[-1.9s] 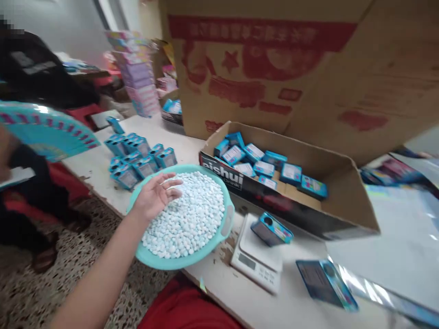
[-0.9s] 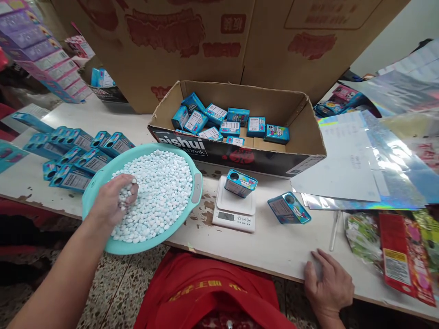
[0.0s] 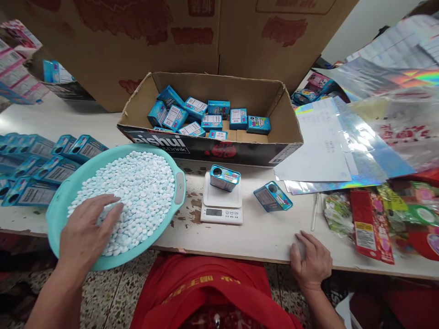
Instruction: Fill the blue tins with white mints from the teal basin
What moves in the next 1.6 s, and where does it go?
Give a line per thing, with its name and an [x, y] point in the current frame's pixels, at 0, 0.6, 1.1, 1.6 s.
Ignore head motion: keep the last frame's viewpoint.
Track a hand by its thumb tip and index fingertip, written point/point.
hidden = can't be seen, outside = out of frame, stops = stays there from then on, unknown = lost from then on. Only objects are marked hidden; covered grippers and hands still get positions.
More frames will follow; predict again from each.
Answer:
left hand: [120, 207]/[120, 201] [129, 221]/[120, 206] [134, 204]/[130, 196] [103, 186]/[100, 187]

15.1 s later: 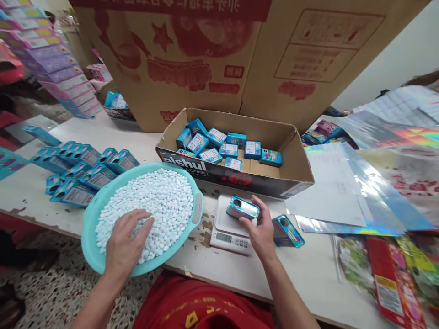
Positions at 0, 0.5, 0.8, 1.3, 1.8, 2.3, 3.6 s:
blue mint tin: [243, 209] [243, 211] [243, 211] [243, 211] [202, 196] [185, 195] [241, 210]
left hand: [151, 221]/[151, 217] [161, 220]/[160, 219] [164, 221]/[162, 216] [159, 215]/[159, 209] [150, 188]/[167, 185] [155, 192]/[159, 188] [155, 205]/[157, 201]
right hand: [243, 215]/[253, 202] [253, 265]/[258, 256] [254, 262]/[258, 254] [251, 240]/[269, 226] [198, 204]/[199, 193] [180, 200]/[178, 191] [258, 246]/[265, 236]

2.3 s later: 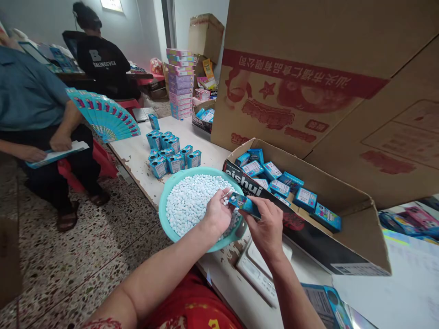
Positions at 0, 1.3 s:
blue mint tin: [244, 205] [282, 248]
left hand: [223, 190]/[228, 188] [219, 200]/[217, 197]
right hand: [245, 206]/[246, 199] [294, 295]/[303, 291]

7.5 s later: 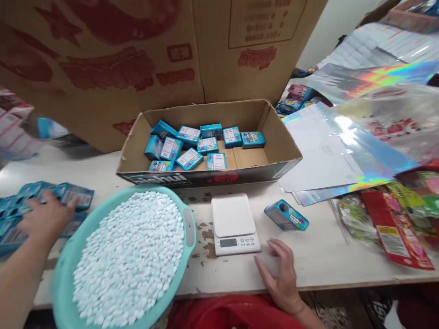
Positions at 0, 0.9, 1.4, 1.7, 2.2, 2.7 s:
blue mint tin: [286, 216] [270, 215] [186, 228] [143, 239] [140, 237] [139, 240]
handful of white mints: hidden hidden [111, 254] [77, 261] [77, 266] [72, 259]
right hand: [261, 254]/[268, 241] [263, 226]/[275, 211] [168, 256]/[181, 222] [127, 265]/[133, 244] [128, 259]/[128, 243] [129, 261]/[126, 245]

